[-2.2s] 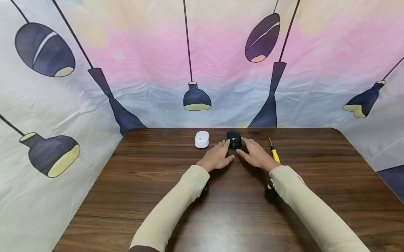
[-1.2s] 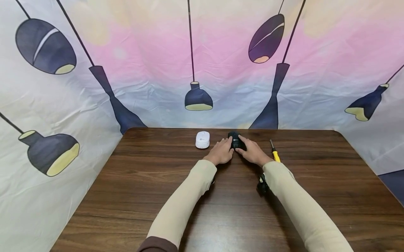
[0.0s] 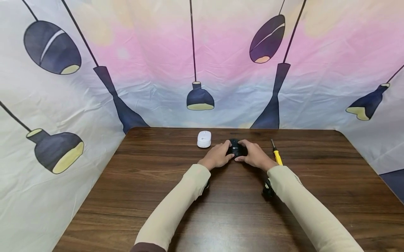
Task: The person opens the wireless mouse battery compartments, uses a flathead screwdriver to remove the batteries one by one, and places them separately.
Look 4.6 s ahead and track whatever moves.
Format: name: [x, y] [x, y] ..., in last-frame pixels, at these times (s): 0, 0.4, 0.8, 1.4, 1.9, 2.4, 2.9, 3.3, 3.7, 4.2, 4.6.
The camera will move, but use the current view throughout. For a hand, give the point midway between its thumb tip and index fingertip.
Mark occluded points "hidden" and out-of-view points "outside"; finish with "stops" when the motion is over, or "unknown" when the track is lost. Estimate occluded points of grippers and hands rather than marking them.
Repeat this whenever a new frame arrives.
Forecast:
black wireless mouse: [235, 148] [235, 150] [235, 153] [235, 157] [235, 160] [235, 162] [234, 163] [234, 163] [233, 162] [234, 159] [233, 156]
left hand: [228, 150] [228, 152] [228, 155] [228, 160] [227, 163] [227, 165] [226, 164] [226, 163] [226, 162] [227, 159] [228, 154]
right hand: [232, 150] [232, 152] [232, 155] [232, 159] [231, 161] [231, 163] [231, 164] [232, 163] [232, 162] [232, 158] [233, 153]

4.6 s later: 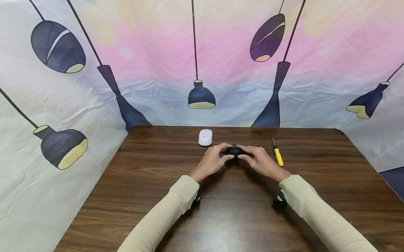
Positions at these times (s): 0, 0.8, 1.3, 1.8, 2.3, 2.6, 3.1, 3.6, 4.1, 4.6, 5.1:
black wireless mouse: [234, 154] [234, 157] [234, 160] [233, 161] [232, 162] stops
left hand: [229, 152] [228, 148] [228, 149] [227, 149] [227, 150] [227, 150] [227, 154] [227, 158] [226, 158] [228, 161] [226, 162]

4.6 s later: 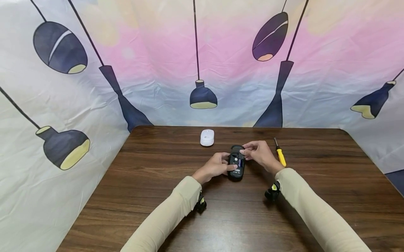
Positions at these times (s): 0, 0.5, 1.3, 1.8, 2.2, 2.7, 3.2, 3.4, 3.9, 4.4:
black wireless mouse: [236, 166] [234, 166] [232, 165] [232, 167] [232, 167] [231, 164] [230, 162] [230, 162] [230, 161] [230, 158]
black battery cover: [239, 148] [243, 147] [246, 148] stops
right hand: [237, 150] [241, 147] [244, 148] [244, 145] [244, 145] [247, 142] [264, 143] [272, 146] [276, 161] [278, 162]

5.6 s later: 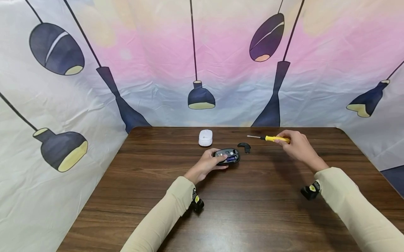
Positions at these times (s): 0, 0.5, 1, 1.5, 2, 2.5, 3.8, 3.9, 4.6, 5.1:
yellow-handled screwdriver: [268, 139] [259, 140] [252, 145] [249, 146] [248, 149] [247, 150] [257, 153] [257, 153] [258, 157] [258, 159]
right hand: [271, 139] [263, 138] [254, 140] [249, 143] [249, 145] [248, 148] [262, 152] [263, 152] [262, 158] [261, 160]

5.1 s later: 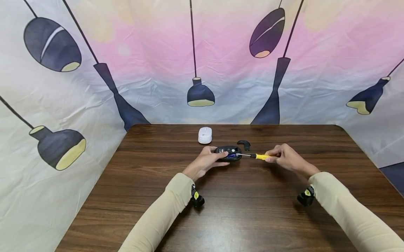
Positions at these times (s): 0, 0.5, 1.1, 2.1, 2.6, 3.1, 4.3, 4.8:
yellow-handled screwdriver: [258, 157] [257, 157] [257, 157] [258, 156] [264, 151] [274, 148] [282, 148] [282, 149]
right hand: [261, 158] [260, 159] [260, 160] [262, 157] [271, 153] [278, 154] [281, 158] [280, 159]

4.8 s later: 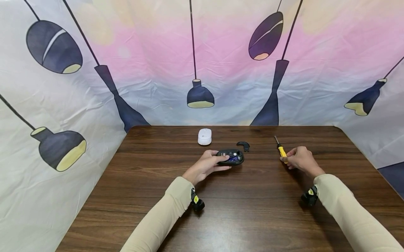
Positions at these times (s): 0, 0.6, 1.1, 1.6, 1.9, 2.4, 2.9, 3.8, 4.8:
right hand: [279, 160] [282, 158] [270, 157] [256, 155] [248, 154] [240, 155] [237, 157] [233, 159] [240, 155]

